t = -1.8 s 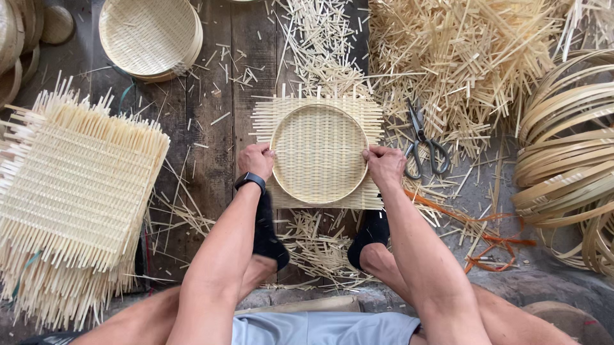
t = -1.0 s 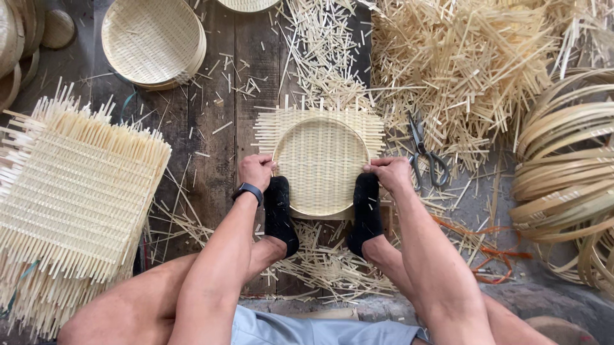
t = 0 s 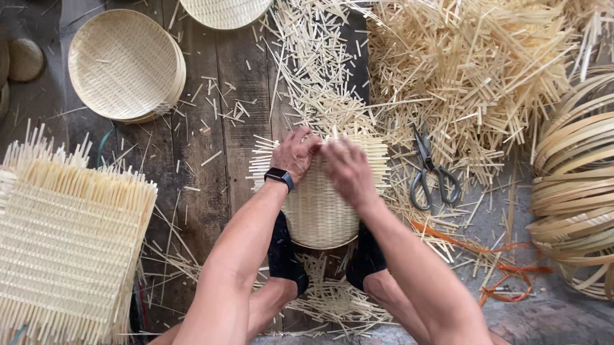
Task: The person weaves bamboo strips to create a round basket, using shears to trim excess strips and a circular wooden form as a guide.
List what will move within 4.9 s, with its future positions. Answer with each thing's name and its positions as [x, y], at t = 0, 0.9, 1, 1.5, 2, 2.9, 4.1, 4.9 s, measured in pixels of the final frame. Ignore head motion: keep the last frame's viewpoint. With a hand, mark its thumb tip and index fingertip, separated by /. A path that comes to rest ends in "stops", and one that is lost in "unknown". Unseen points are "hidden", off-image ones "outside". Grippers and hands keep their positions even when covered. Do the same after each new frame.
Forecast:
woven bamboo basket piece: [320, 192] [320, 196] [321, 194] [321, 192] [323, 194] [362, 187] [319, 198] [306, 207]
bamboo rim hoop: [321, 196] [320, 197] [321, 194] [321, 192] [323, 195] [361, 189] hidden hidden
round wooden form: hidden hidden hidden hidden hidden [362, 201] [320, 198] [306, 208]
metal shears: [429, 169] [429, 169] [429, 169] [429, 169] [429, 169] [429, 169] [418, 192] [367, 229]
left hand: [318, 145]/[318, 142] [319, 140]/[306, 149] [317, 137]/[306, 147] [328, 137]/[306, 148] [309, 141]/[297, 147] [354, 187]/[328, 188] [335, 225]/[331, 177] [308, 240]/[327, 194]
right hand: [329, 163]/[325, 147] [351, 143]/[359, 157] [348, 142]/[358, 155] [348, 138]/[354, 150] [354, 140]/[355, 154] [586, 191]/[590, 203] [401, 213]/[405, 212] [351, 220]/[354, 222]

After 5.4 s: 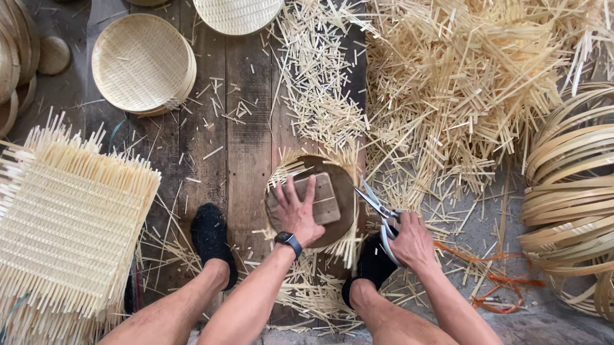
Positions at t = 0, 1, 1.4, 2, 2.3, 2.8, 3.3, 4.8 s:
metal shears: [385, 214] [376, 184] [371, 182] [381, 186] [371, 184] [368, 185] [373, 186] [369, 178]
left hand: [327, 230]/[312, 175] [344, 215]/[328, 177] [339, 223]/[335, 180] [335, 224]/[316, 171] [334, 230]/[322, 173] [314, 239]/[333, 181] [338, 227]/[313, 170] [341, 223]/[334, 173]
right hand: [381, 227]/[401, 218] [382, 197]/[395, 188] [382, 194]/[394, 188] [386, 195]/[400, 192] [375, 198]/[397, 188] [375, 196]/[391, 186] [390, 199]/[397, 181] [380, 190]/[398, 180]

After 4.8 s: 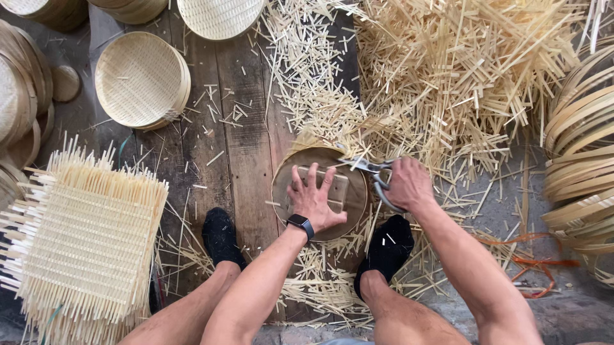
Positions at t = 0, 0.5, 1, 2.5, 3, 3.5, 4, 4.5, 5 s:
woven bamboo basket piece: [319, 195] [320, 195] [321, 195] [325, 206] [329, 207] [326, 204] [330, 186] [330, 184] [333, 152]
round wooden form: [320, 195] [320, 193] [321, 193] [323, 205] [320, 209] [318, 207] [322, 189] [324, 189] [336, 180]
metal shears: [371, 169] [369, 166] [371, 167] [412, 163] stops
left hand: [344, 217]/[333, 167] [323, 231]/[345, 185] [349, 208]/[324, 162] [331, 158]/[325, 157] [332, 155]/[329, 158] [286, 185]/[280, 182] [297, 208]/[299, 210] [314, 221]/[317, 218] [297, 203]/[300, 182]
right hand: [384, 180]/[402, 168] [382, 176]/[393, 163] [386, 171]/[397, 163] [372, 193]/[376, 186] [363, 193]/[371, 194] [363, 206]/[367, 204] [361, 205]/[363, 216] [360, 209]/[358, 212] [352, 191]/[381, 154]

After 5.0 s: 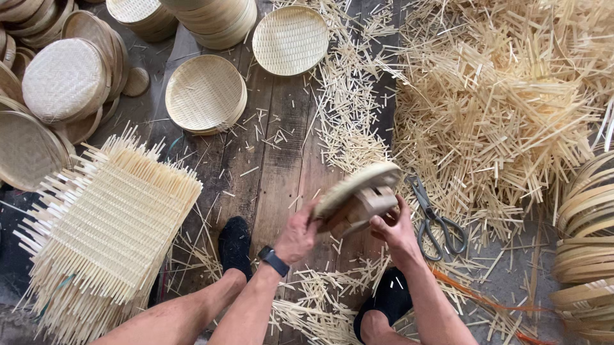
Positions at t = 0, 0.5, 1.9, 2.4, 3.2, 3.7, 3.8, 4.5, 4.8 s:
woven bamboo basket piece: [353, 188] [371, 176] [298, 152] [268, 30] stops
round wooden form: [360, 205] [375, 193] [410, 235] [377, 233] [311, 214] [312, 212] [312, 212] hidden hidden
square woven bamboo mat: [115, 217] [115, 217] [115, 217] [115, 217] [95, 225] [118, 190] [187, 187] [314, 212] [319, 209]
left hand: [317, 223]/[323, 204] [347, 187]/[348, 172] [277, 182]/[283, 182] [344, 211]/[352, 229] [159, 233]/[146, 231] [129, 196]/[135, 188] [218, 206]/[216, 204] [256, 208]/[250, 206] [237, 198]/[234, 201]
right hand: [370, 220]/[399, 196] [350, 213]/[397, 187] [426, 253]/[449, 224] [407, 251]/[401, 223] [349, 248]/[343, 251] [367, 237]/[362, 237] [374, 234]/[367, 234] [371, 222]/[369, 223] [383, 225]/[379, 225]

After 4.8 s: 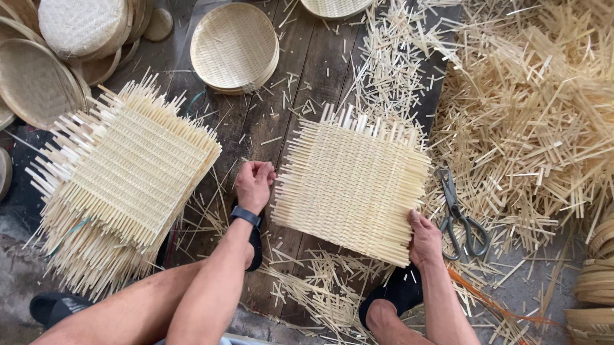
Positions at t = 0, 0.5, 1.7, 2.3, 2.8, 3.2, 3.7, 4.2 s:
square woven bamboo mat: [351, 188] [353, 183] [352, 184] [170, 99] [123, 165] [123, 165] hidden hidden
square woven bamboo mat: hidden hidden hidden [362, 194] [353, 195] [357, 195] [346, 180] [352, 172]
left hand: [270, 163]/[266, 166] [328, 238]/[341, 212] [298, 176]/[294, 176] [139, 158]/[140, 163] [286, 182]/[254, 155] [310, 184]/[305, 180] [308, 172]/[298, 162] [316, 169]/[305, 166]
right hand: [414, 214]/[408, 213] [406, 210]/[400, 212] [426, 213]/[407, 210] [421, 211]/[416, 204] [394, 207]/[399, 202] [401, 214]/[409, 205] [541, 252]/[570, 252] outside

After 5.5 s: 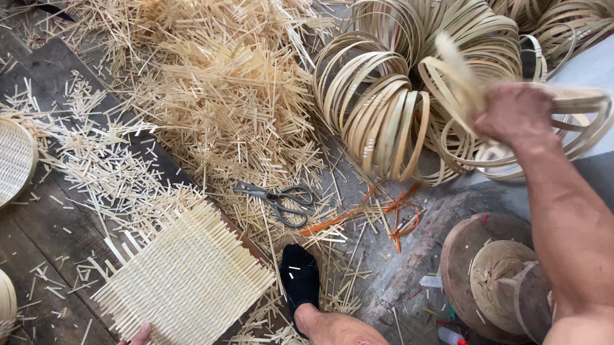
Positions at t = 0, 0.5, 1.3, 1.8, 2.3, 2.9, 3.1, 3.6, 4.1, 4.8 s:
metal shears: [272, 198] [272, 198] [272, 198] [272, 198] [272, 198] [272, 198] [272, 198] [263, 212] [247, 268] [247, 268]
bunch of bamboo hoops: [465, 91] [426, 81] [415, 82] [415, 82] [423, 80] [438, 89] [442, 88] [423, 136] stops
bent bamboo strip: hidden [386, 164] [269, 195] outside hidden hidden hidden outside stops
curved bamboo strip: hidden hidden hidden hidden hidden [459, 75] [477, 57] [227, 192] outside [206, 310]
left hand: [153, 305]/[144, 314] [149, 308]/[140, 318] [228, 262]/[182, 244] [212, 298]/[160, 293] [216, 288]/[179, 276] [215, 290]/[179, 277] [210, 293]/[176, 281] [146, 255]/[163, 229] [135, 302]/[179, 330] [66, 332]/[100, 317]
right hand: [484, 113]/[496, 110] [399, 134]/[416, 114] [331, 113]/[320, 128] [328, 26]/[316, 29] [416, 109]/[417, 104] [426, 121]/[424, 119] [429, 107]/[434, 106] [253, 289]/[231, 268] [183, 330]/[176, 324] [224, 193]/[216, 209]

